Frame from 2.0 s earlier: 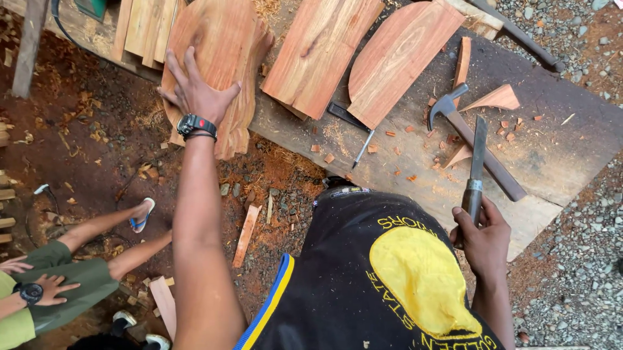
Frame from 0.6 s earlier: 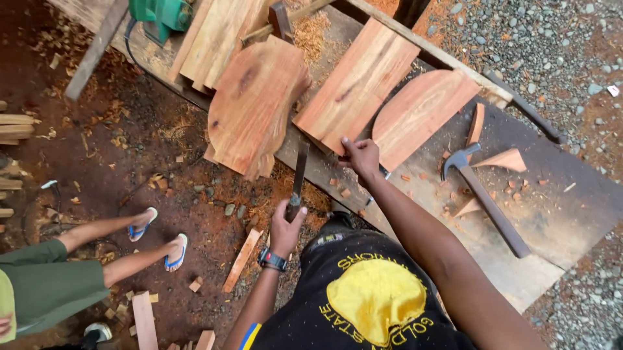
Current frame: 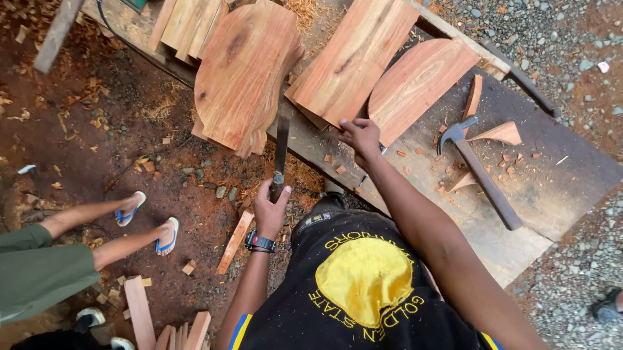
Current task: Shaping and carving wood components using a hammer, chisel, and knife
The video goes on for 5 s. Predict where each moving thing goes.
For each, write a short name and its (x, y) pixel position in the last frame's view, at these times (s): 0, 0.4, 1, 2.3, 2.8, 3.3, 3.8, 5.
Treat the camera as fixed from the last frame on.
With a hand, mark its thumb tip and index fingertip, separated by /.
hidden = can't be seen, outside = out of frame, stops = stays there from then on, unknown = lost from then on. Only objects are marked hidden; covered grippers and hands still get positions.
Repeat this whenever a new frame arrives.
metal chisel with dark handle: (279, 163) (286, 134) (382, 94) (441, 119) stops
rectangular reddish wooden board: (356, 58) (385, 66) (499, 174) (480, 232) (485, 244) (483, 229) (463, 250) (413, 177)
arched wooden template board: (421, 87) (421, 87) (421, 87) (421, 87) (421, 87) (421, 87) (421, 87) (436, 123)
left hand: (286, 188)/(279, 181) (288, 163)/(278, 153) (364, 124)/(360, 110) (449, 183)/(452, 191) (429, 230)/(453, 213) (524, 263)/(517, 241) (402, 153)/(396, 152) (391, 160)/(385, 144)
right hand: (341, 117)/(354, 119) (380, 115)/(383, 110) (466, 226)/(475, 224) (517, 294)/(522, 279) (511, 277)/(589, 290) (518, 292)/(579, 260) (505, 287)/(500, 289) (525, 250)/(512, 246)

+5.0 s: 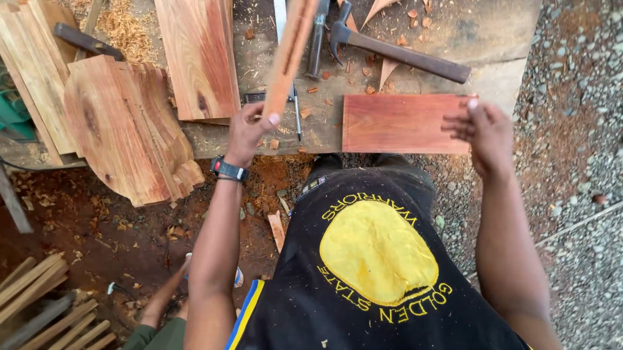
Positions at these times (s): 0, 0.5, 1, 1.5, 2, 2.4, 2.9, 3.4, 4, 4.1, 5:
arched wooden template board: (290, 53) (416, 131) (426, 128) (413, 122) (410, 120) (409, 120) (412, 126) (414, 129) (410, 138) (408, 140) (381, 140)
left hand: (279, 120)/(276, 104) (356, 167)/(352, 123) (357, 152)/(364, 115) (356, 153)/(351, 112) (351, 151)/(340, 134) (350, 148)/(343, 138) (354, 149)/(347, 140) (357, 150)/(348, 141) (355, 144)/(350, 138) (356, 143)/(351, 137) (357, 139)/(351, 132)
right hand: (471, 102)/(460, 105) (475, 154)/(487, 135) (478, 151)/(494, 124) (469, 146)/(484, 120) (459, 153)/(478, 128) (460, 150)/(472, 137) (462, 151)/(470, 142) (464, 151)/(471, 145) (469, 143)/(471, 144) (468, 142)/(469, 142) (469, 137)/(472, 147)

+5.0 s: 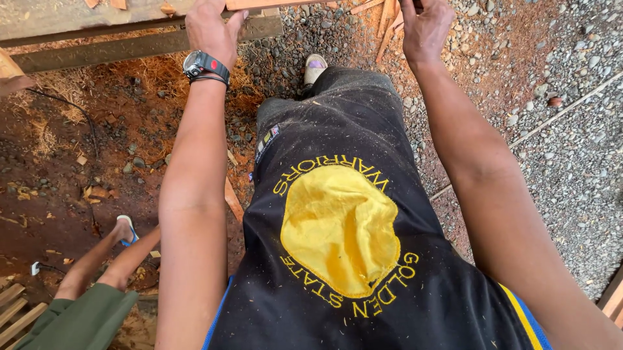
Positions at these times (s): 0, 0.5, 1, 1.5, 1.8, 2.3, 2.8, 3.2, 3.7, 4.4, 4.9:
arched wooden template board: (277, 3) (269, 4) (272, 1) (265, 1) outside outside outside outside outside outside outside
left hand: (246, 9)/outside (246, 9)/outside (244, 7)/outside (240, 4)/outside (238, 2)/outside (239, 5)/outside (238, 15)/(223, 8) (234, 21)/(222, 10) (265, 30)/outside (257, 12)/outside (267, 19)/outside
right hand: outside/(407, 7) outside/(411, 11) outside outside/(405, 7) outside outside outside outside outside outside outside

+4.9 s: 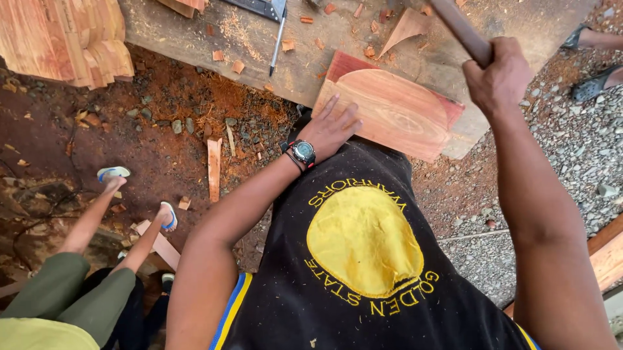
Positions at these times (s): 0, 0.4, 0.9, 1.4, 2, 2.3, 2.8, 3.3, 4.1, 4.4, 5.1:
arched wooden template board: (384, 113) (384, 113) (384, 113) (371, 118) (397, 97) (393, 110) (396, 110) (376, 119) (386, 117) stops
claw hammer with wooden handle: (459, 27) (511, 0) outside outside (264, 12) stops
ballpoint pen: (277, 44) (277, 44) (277, 44) (277, 44) (277, 44) (277, 44) (283, 44) (334, 22) (339, 64) (326, 66) (324, 61)
left hand: (345, 134)/(362, 121) (346, 135)/(360, 119) (346, 134)/(359, 120) (346, 134)/(358, 123) (343, 135)/(361, 122) (347, 141)/(353, 134) (350, 144)/(352, 142) (344, 139)/(361, 121) (359, 139)/(374, 117) stops
right hand: (475, 61)/(484, 50) (499, 22)/(511, 16) outside outside (278, 45)/(302, 55) (291, 61)/(294, 73) (275, 54)/(289, 62) (330, 53)/(332, 49) (325, 77)/(334, 74) (318, 78)/(332, 77) (313, 69)/(325, 75)

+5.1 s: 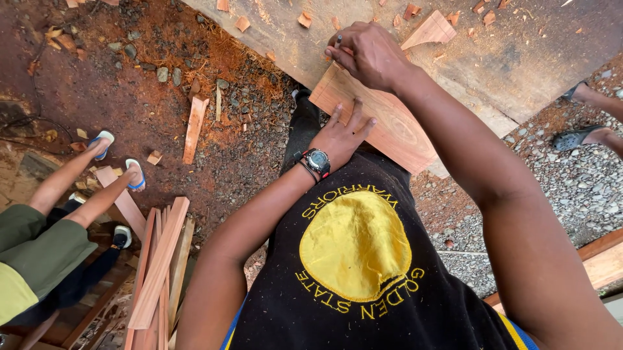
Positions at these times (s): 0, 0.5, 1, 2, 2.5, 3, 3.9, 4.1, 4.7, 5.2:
ballpoint pen: (339, 43) (349, 40) (351, 50) (410, 62) (429, 68) (459, 94) (462, 130) (457, 114) (457, 126) (456, 144)
left hand: (355, 135)/(373, 118) (354, 136)/(373, 117) (355, 137)/(374, 118) (351, 141)/(371, 121) (349, 140)/(371, 121) (346, 150)/(369, 120) stops
right hand: (326, 47)/(336, 58) (334, 46)/(341, 57) (337, 55)/(344, 63) (397, 63)/(394, 63) (420, 63)/(418, 74) (459, 91)/(450, 85) (460, 129)/(457, 122) (456, 115)/(454, 107) (454, 126)/(448, 118) (453, 148)/(449, 138)

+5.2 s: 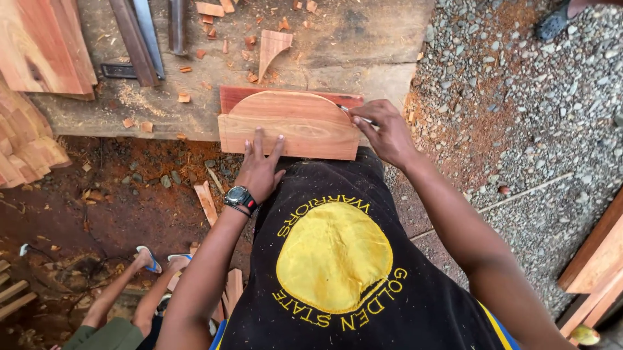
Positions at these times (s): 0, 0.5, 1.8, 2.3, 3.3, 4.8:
ballpoint pen: (356, 115) (368, 125) (318, 86) (372, 119) (366, 121) (236, 89)
left hand: (283, 172)/(282, 138) (282, 171)/(281, 138) (281, 169)/(280, 138) (281, 170)/(281, 137) (281, 171)/(281, 138) (259, 170)/(254, 137)
right hand: (355, 120)/(349, 113) (364, 127)/(358, 123) (312, 91)/(311, 91) (371, 121)/(366, 120) (363, 121)/(362, 121) (230, 95)/(233, 94)

